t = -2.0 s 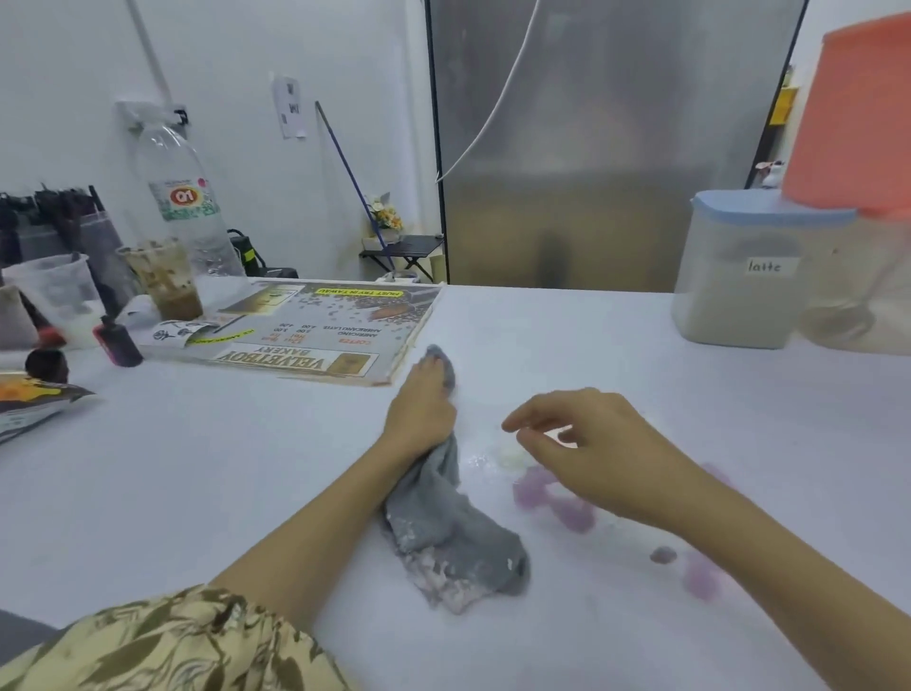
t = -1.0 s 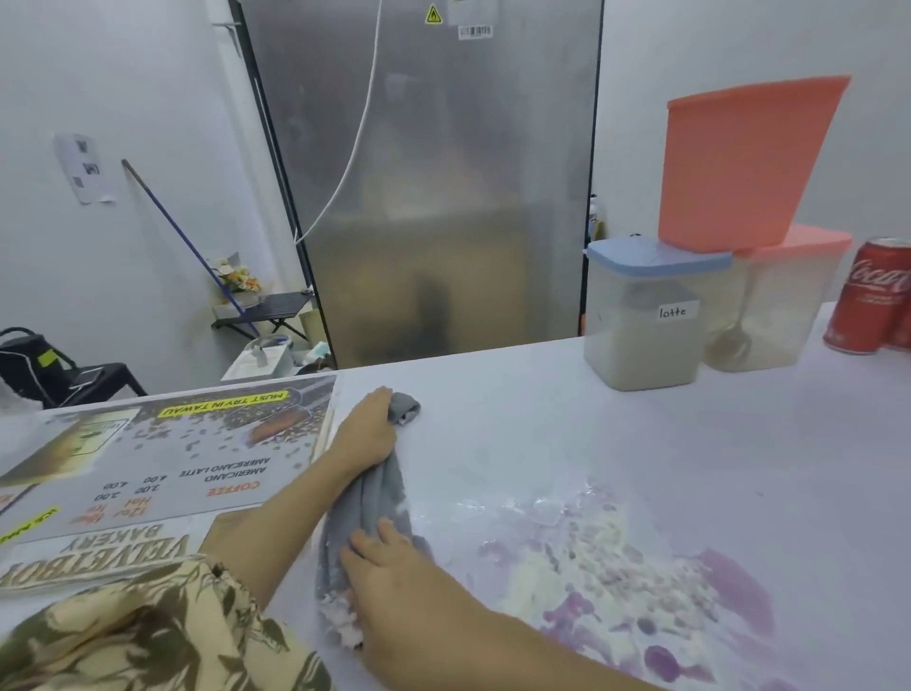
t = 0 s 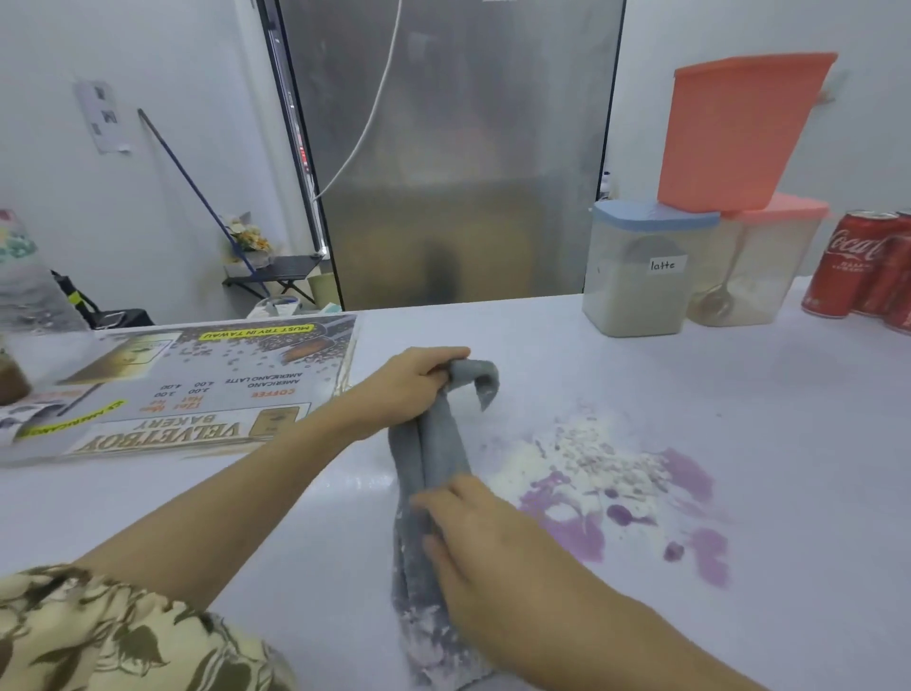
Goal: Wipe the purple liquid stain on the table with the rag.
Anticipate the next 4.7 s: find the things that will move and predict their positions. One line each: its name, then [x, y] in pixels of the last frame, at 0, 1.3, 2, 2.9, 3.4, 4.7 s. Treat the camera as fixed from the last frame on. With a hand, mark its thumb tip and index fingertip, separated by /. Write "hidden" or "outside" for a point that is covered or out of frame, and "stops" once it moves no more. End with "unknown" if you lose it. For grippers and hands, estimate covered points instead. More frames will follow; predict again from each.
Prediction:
grey cloth rag: [427, 477] [495, 489] [543, 434] [612, 441] [655, 486] [662, 553]
left hand: [443, 367]/[472, 348] [501, 468]/[464, 419] [551, 411]/[539, 377] [587, 467]/[584, 419] [617, 547]/[605, 474] [699, 536]/[671, 450]
right hand: [430, 531]/[407, 503] [507, 391]/[474, 392] [599, 354]/[562, 355] [727, 416]/[679, 410] [787, 496]/[726, 475] [827, 465]/[805, 478]

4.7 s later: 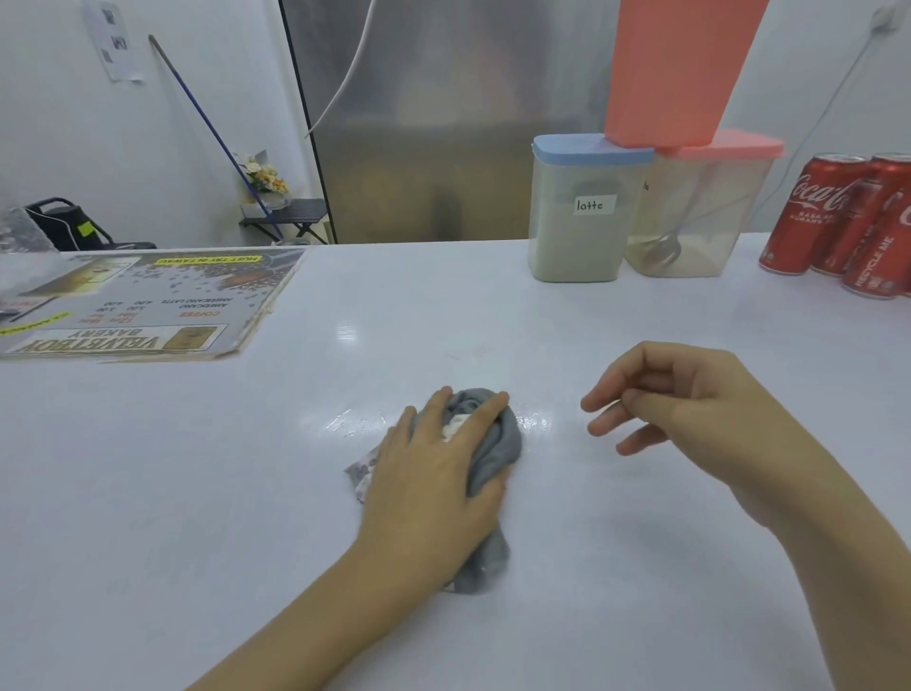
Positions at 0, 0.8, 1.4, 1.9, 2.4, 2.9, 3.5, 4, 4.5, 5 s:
grey cloth rag: [470, 470] [495, 419] [469, 439] [494, 376] [492, 356] [488, 362] [495, 359] [491, 288] [479, 291] [480, 364]
left hand: [505, 457]/[504, 380] [535, 418]/[553, 358] [466, 393]/[455, 393] [473, 311]/[492, 317] [461, 284]/[475, 285] [465, 314]/[459, 310] [461, 326]/[461, 327] [441, 214]/[429, 239] [414, 185]/[418, 196] [415, 376]/[411, 387]
right hand: [637, 400]/[597, 408] [622, 366]/[584, 376] [500, 395]/[566, 407] [514, 316]/[513, 323] [512, 335]/[521, 324] [508, 338]/[522, 306] [547, 323]/[550, 311] [570, 236]/[581, 227] [587, 184]/[578, 175] [619, 382]/[598, 365]

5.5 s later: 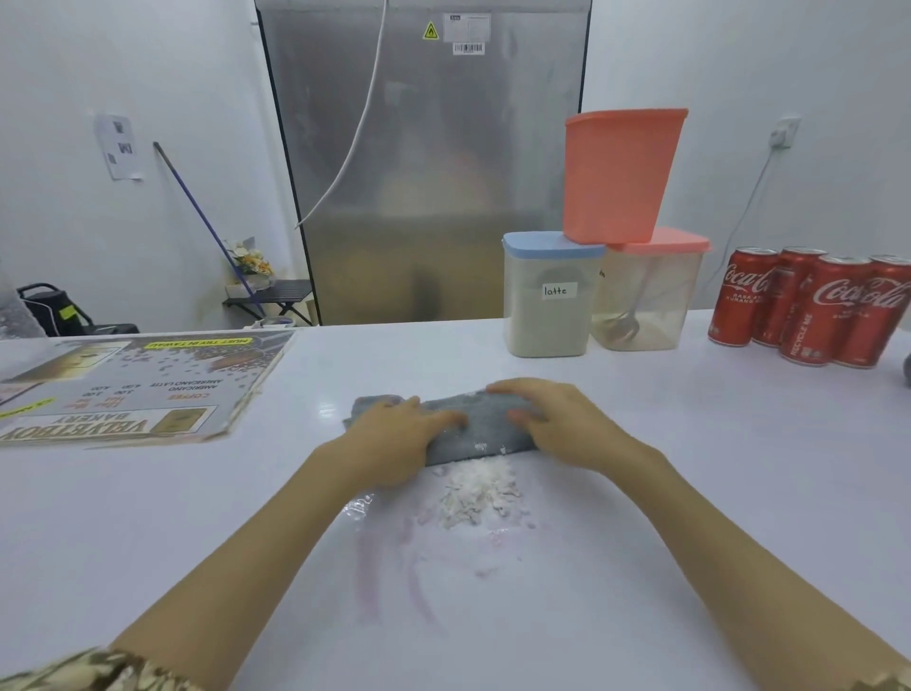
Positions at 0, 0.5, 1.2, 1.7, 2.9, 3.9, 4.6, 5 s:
grey cloth rag: [470, 427] [463, 426] [465, 446] [426, 397] [436, 442] [458, 450] [284, 506] [294, 501]
left hand: [427, 429]/[467, 405] [427, 441]/[438, 411] [422, 426]/[434, 432] [394, 387]/[414, 370] [394, 441]/[420, 425] [413, 443]/[436, 448] [273, 437]/[278, 434] [358, 443]/[371, 411]
right hand: [514, 407]/[489, 385] [515, 427]/[484, 414] [522, 446]/[486, 426] [459, 392]/[437, 367] [500, 426]/[449, 431] [534, 430]/[476, 440] [357, 474]/[339, 486] [248, 605]/[235, 571]

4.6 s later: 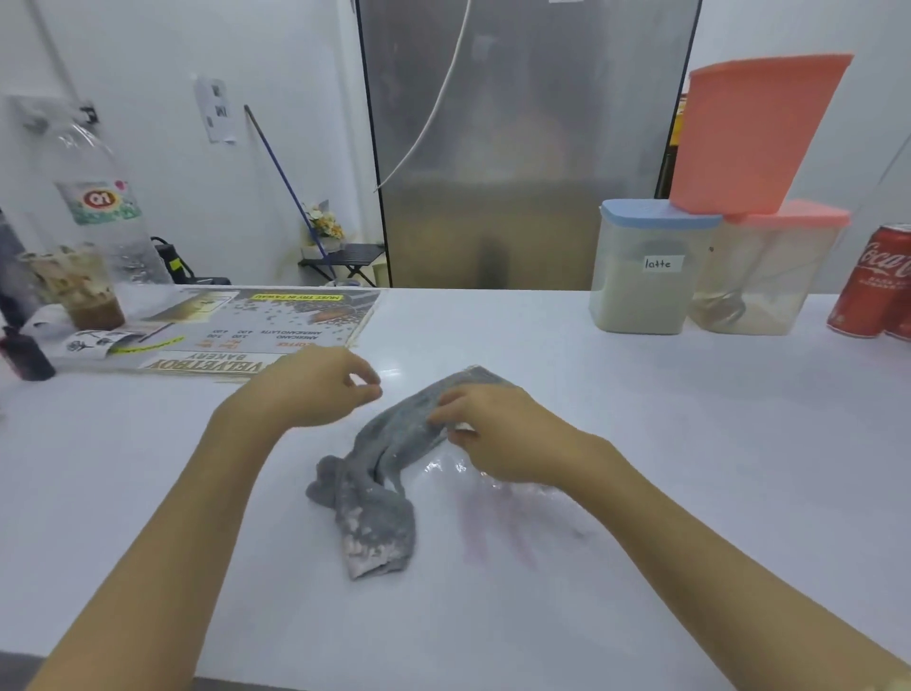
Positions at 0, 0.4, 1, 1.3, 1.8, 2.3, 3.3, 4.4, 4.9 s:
grey cloth rag: [393, 449] [400, 445] [525, 473] [405, 444] [454, 452] [400, 413] [491, 362] [566, 395] [569, 433]
left hand: [385, 386]/[385, 384] [455, 400]/[465, 372] [555, 390]/[563, 386] [424, 328]/[432, 308] [464, 363]/[462, 343] [391, 362]/[404, 358] [523, 304]/[536, 302] [565, 384]/[586, 357] [555, 421]/[600, 413]
right hand: [459, 428]/[441, 438] [370, 530]/[354, 499] [539, 523]/[491, 506] [448, 487]/[381, 473] [512, 419]/[455, 418] [428, 451]/[413, 441] [635, 349]/[617, 345] [625, 368]/[595, 354] [656, 445]/[622, 432]

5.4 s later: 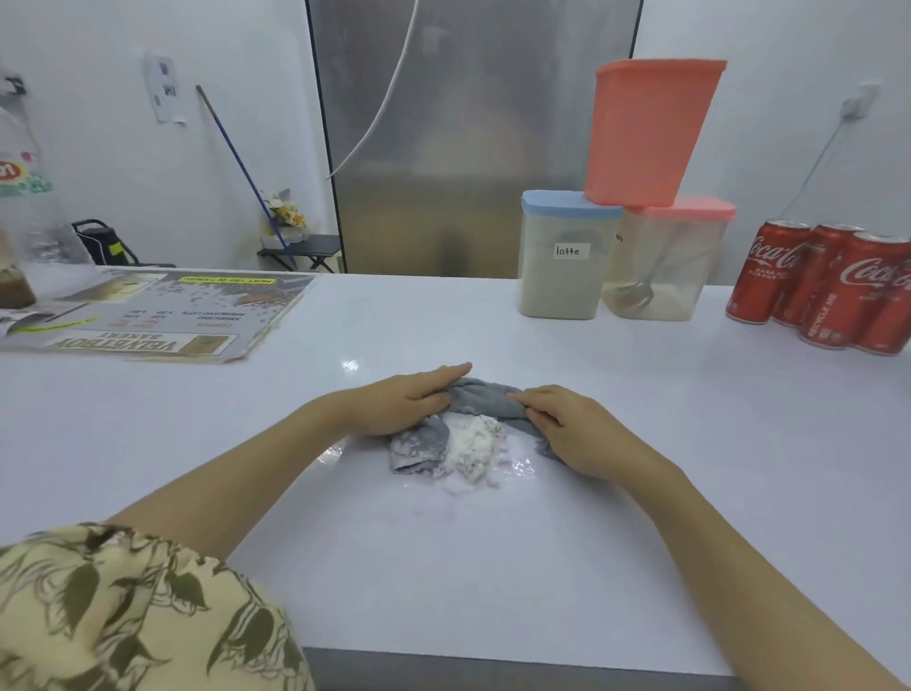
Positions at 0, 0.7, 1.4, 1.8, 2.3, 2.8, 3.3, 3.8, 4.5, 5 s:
grey cloth rag: [470, 402] [448, 383] [442, 431] [425, 394] [315, 424] [308, 440] [282, 478] [187, 459] [141, 444] [123, 462]
left hand: [447, 397]/[468, 367] [418, 373]/[452, 353] [402, 430]/[423, 401] [350, 383]/[396, 357] [289, 423]/[308, 384] [365, 406]/[393, 381] [351, 384]/[389, 376] [229, 385]/[242, 362] [134, 350]/[174, 320] [68, 389]/[48, 383]
right hand: [531, 403]/[503, 391] [524, 384]/[501, 379] [521, 474]/[505, 450] [549, 404]/[515, 385] [404, 401]/[394, 343] [215, 509]/[240, 454] [267, 520]/[252, 525] [133, 509]/[140, 472] [146, 495]/[124, 477] [225, 436]/[163, 433]

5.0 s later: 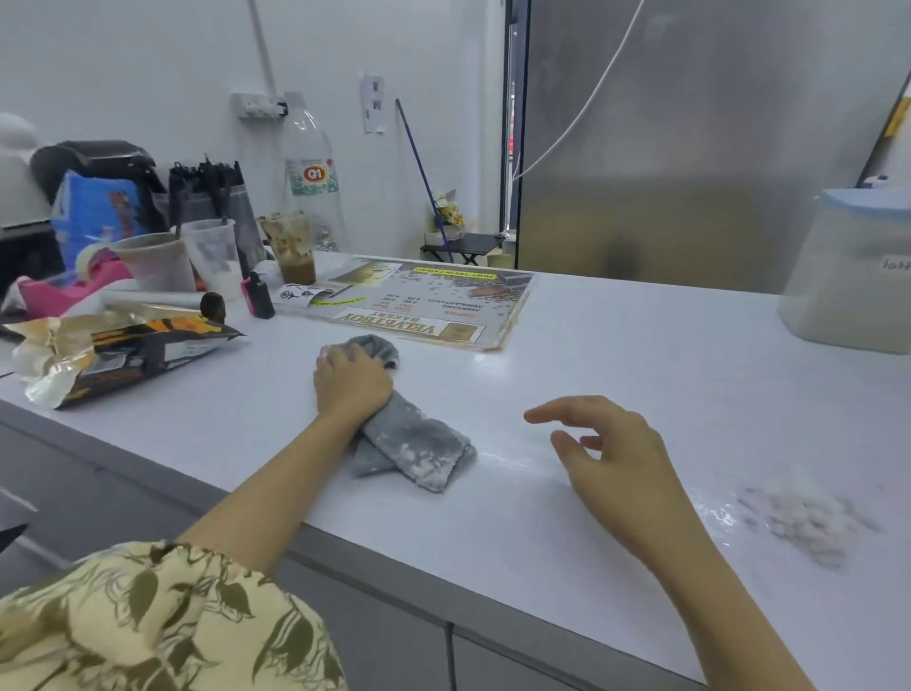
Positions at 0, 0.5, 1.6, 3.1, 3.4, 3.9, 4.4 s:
grey cloth rag: [399, 427] [475, 459] [670, 497] [786, 499] [770, 484] [722, 486] [729, 487]
left hand: [372, 359]/[352, 351] [508, 372]/[510, 349] [705, 406]/[682, 410] [809, 408]/[829, 396] [745, 379]/[777, 346] [753, 407]/[763, 411] [749, 400]/[758, 395]
right hand: [556, 429]/[514, 417] [513, 466]/[498, 436] [734, 538]/[687, 544] [837, 548]/[796, 528] [813, 529]/[779, 508] [776, 523]/[740, 496] [773, 525]/[739, 498]

